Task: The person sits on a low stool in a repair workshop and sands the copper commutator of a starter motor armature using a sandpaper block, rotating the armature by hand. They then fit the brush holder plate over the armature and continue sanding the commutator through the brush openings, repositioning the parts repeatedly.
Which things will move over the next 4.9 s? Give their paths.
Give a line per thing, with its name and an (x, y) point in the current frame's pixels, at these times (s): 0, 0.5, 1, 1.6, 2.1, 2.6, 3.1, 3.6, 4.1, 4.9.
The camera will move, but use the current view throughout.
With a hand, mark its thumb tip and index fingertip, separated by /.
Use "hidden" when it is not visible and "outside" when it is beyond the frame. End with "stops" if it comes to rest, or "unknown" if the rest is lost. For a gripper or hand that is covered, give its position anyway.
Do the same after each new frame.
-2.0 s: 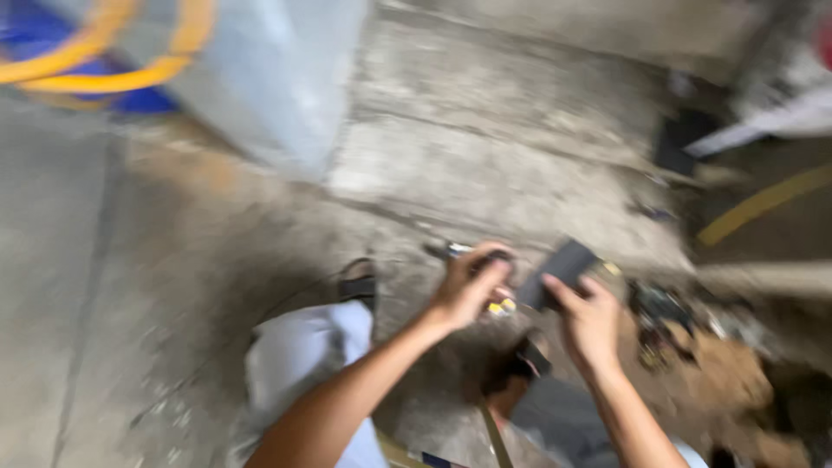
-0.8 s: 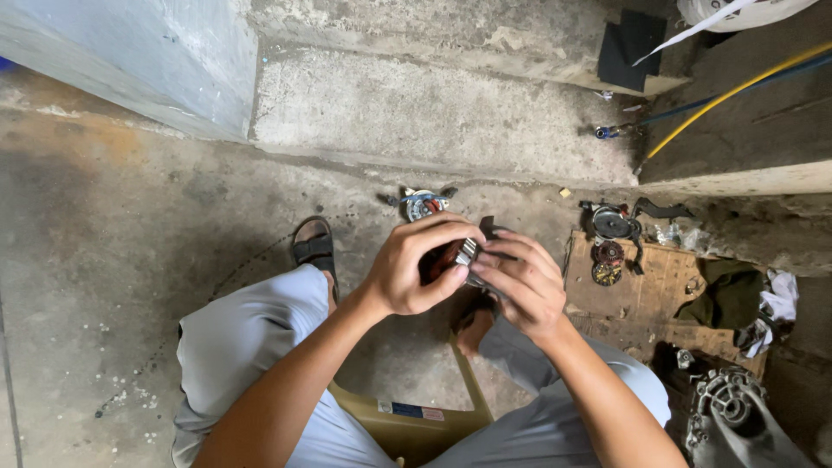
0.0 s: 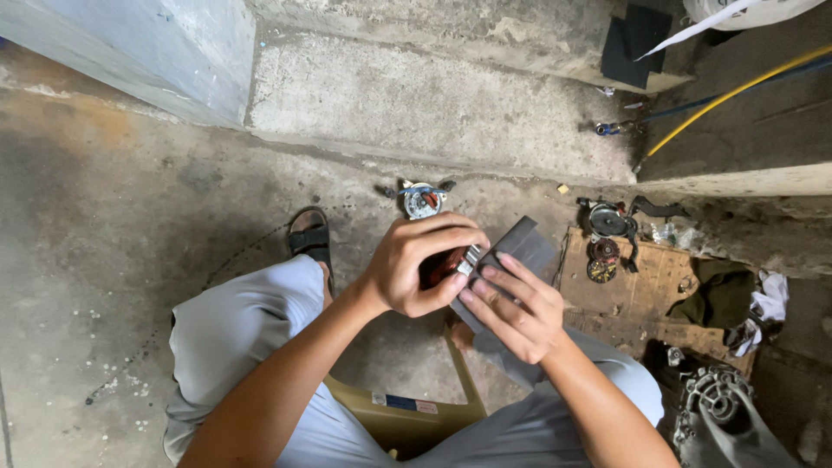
folded dark gray sandpaper: (504, 273) (495, 268) (516, 242) (501, 257) (504, 264) (501, 275) (514, 270) (508, 273) (507, 268) (495, 282)
left hand: (460, 278)/(478, 239) (456, 269)/(476, 236) (454, 276)/(476, 241) (453, 286)/(478, 246) (453, 286)/(476, 246) (450, 287)/(475, 247) (453, 295)/(478, 256) (455, 294)/(478, 257) (452, 289)/(478, 251) (448, 289)/(475, 254)
right hand: (473, 291)/(467, 282) (477, 264)/(487, 235) (523, 261)/(504, 253) (501, 317)/(477, 280) (486, 316)/(473, 287) (487, 328)/(472, 289) (497, 319)/(488, 287) (470, 320)/(468, 293) (483, 328)/(471, 288) (473, 313)/(467, 287)

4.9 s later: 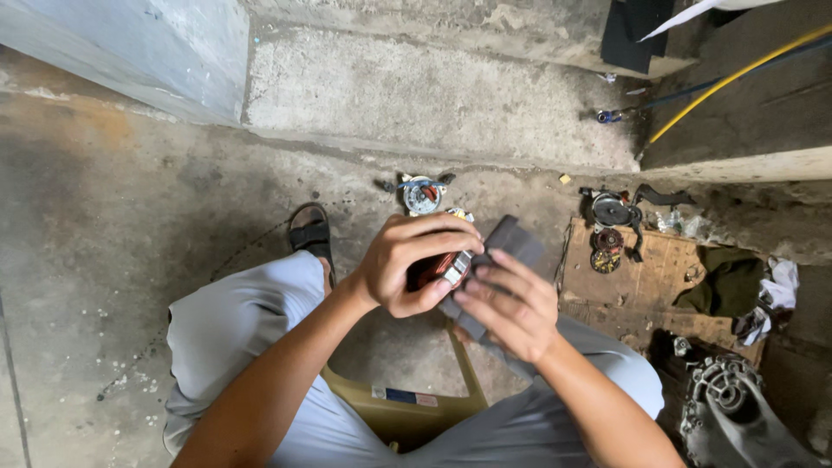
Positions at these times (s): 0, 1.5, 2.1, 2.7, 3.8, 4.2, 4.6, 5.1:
copper-wound motor armature: (442, 269) (444, 268) (443, 269) (444, 271) (437, 292) (441, 286) stops
folded dark gray sandpaper: (491, 276) (499, 258) (504, 244) (503, 259) (499, 274) (498, 264) stops
left hand: (443, 283)/(470, 247) (446, 283)/(473, 247) (446, 286)/(473, 250) (445, 287)/(474, 249) (439, 314)/(471, 265) (442, 306)/(472, 262) (446, 302)/(477, 259) (450, 303)/(478, 259)
right hand: (469, 307)/(463, 281) (484, 325)/(466, 275) (504, 276)/(485, 258) (494, 318)/(479, 275) (505, 334)/(478, 288) (500, 326)/(478, 288) (497, 330)/(476, 291) (509, 331)/(483, 287)

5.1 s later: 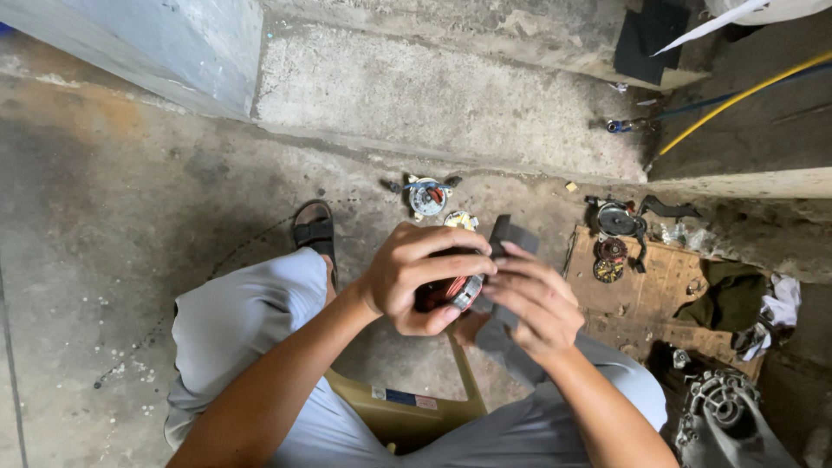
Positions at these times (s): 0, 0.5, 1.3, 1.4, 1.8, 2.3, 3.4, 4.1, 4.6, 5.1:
copper-wound motor armature: (450, 287) (449, 287) (449, 290) (449, 290) (449, 282) (454, 271) (454, 240) stops
folded dark gray sandpaper: (504, 268) (507, 269) (510, 268) (510, 272) (512, 273) (512, 273) (527, 220) (499, 259) (504, 252) (504, 244)
left hand: (454, 307)/(484, 265) (453, 307)/(485, 264) (454, 307)/(487, 267) (451, 309)/(485, 269) (452, 296)/(484, 260) (458, 285)/(484, 249) (476, 234)/(478, 226) (467, 231)/(469, 226) (468, 228)/(473, 218) (466, 235)/(469, 227)
right hand: (513, 338)/(487, 292) (506, 347)/(481, 296) (503, 335)/(486, 288) (503, 327)/(489, 288) (495, 346)/(476, 296) (497, 332)/(486, 284) (531, 229)/(519, 218) (479, 291)/(464, 273) (478, 279)/(465, 264) (479, 299)/(469, 258)

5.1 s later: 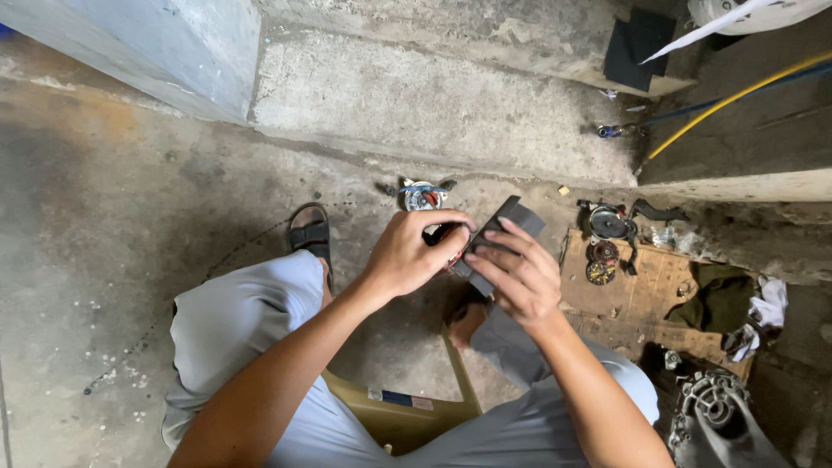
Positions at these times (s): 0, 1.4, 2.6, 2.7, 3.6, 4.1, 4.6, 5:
folded dark gray sandpaper: (499, 244) (518, 250) (503, 267) (508, 257) (515, 230) (502, 231) (491, 255) (497, 243)
left hand: (462, 236)/(464, 229) (458, 271)/(481, 249) (468, 259)/(478, 232) (466, 256)/(474, 229) (453, 232)/(462, 225) (463, 258)/(463, 205) (459, 281)/(464, 220) (461, 248)/(462, 212)
right hand: (475, 298)/(465, 259) (503, 273)/(489, 261) (476, 287)/(468, 272) (485, 278)/(475, 264) (513, 230)/(512, 218) (504, 239)/(504, 228) (501, 241)/(503, 230) (498, 235)/(496, 222)

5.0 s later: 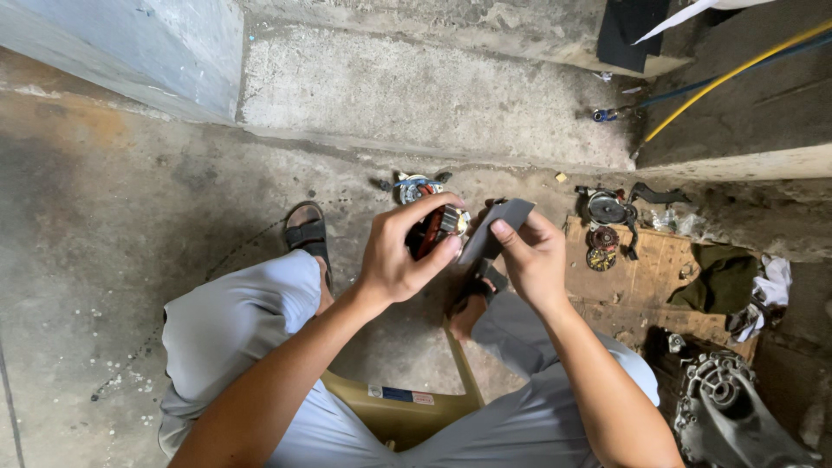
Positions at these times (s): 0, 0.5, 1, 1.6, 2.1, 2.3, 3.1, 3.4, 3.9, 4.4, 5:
copper-wound motor armature: (435, 230) (438, 236) (440, 258) (438, 278) stops
folded dark gray sandpaper: (494, 234) (488, 254) (489, 263) (481, 296) (485, 291) (483, 296) (482, 298) (477, 306) (475, 315) (474, 321) (481, 299)
left hand: (455, 242)/(456, 205) (457, 252)/(459, 207) (454, 283)/(466, 224) (444, 302)/(465, 245) (442, 308)/(469, 253) stops
right hand: (495, 226)/(492, 213) (479, 271)/(476, 261) (482, 289)/(471, 275) (469, 313)/(462, 297) (471, 310)/(463, 303) (470, 309)/(468, 300) (473, 329)/(466, 309) (479, 317)/(468, 304) (480, 333)/(467, 312) (467, 325)/(462, 322) (479, 322)/(472, 310)

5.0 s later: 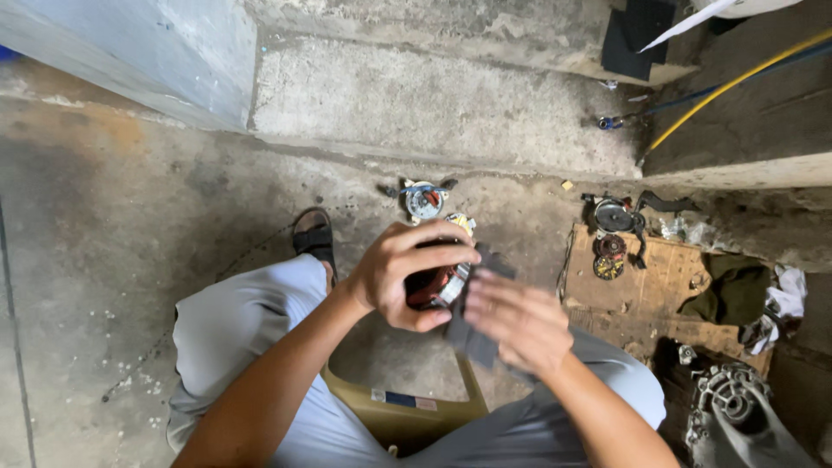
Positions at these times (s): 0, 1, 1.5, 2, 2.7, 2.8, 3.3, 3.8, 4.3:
copper-wound motor armature: (439, 285) (434, 281) (437, 270) (435, 272) (436, 262) (438, 261) (446, 257) (438, 240) (437, 240)
folded dark gray sandpaper: (481, 304) (517, 256) (478, 288) (476, 290) (489, 259) (490, 262) (505, 263) (496, 258) (497, 254)
left hand: (445, 314)/(470, 255) (441, 310)/(466, 255) (444, 296)/(467, 245) (441, 296)/(465, 246) (440, 292)/(466, 239) (441, 292)/(468, 239) (457, 281)/(471, 231) (465, 244)/(460, 227) (465, 242)/(456, 247)
right hand: (479, 328)/(472, 315) (524, 258)/(515, 254) (485, 309)/(469, 283) (472, 304)/(461, 293) (483, 262)/(480, 250) (480, 267)/(477, 253) (480, 291)/(472, 274) (477, 281)/(463, 266) (475, 275)/(462, 262)

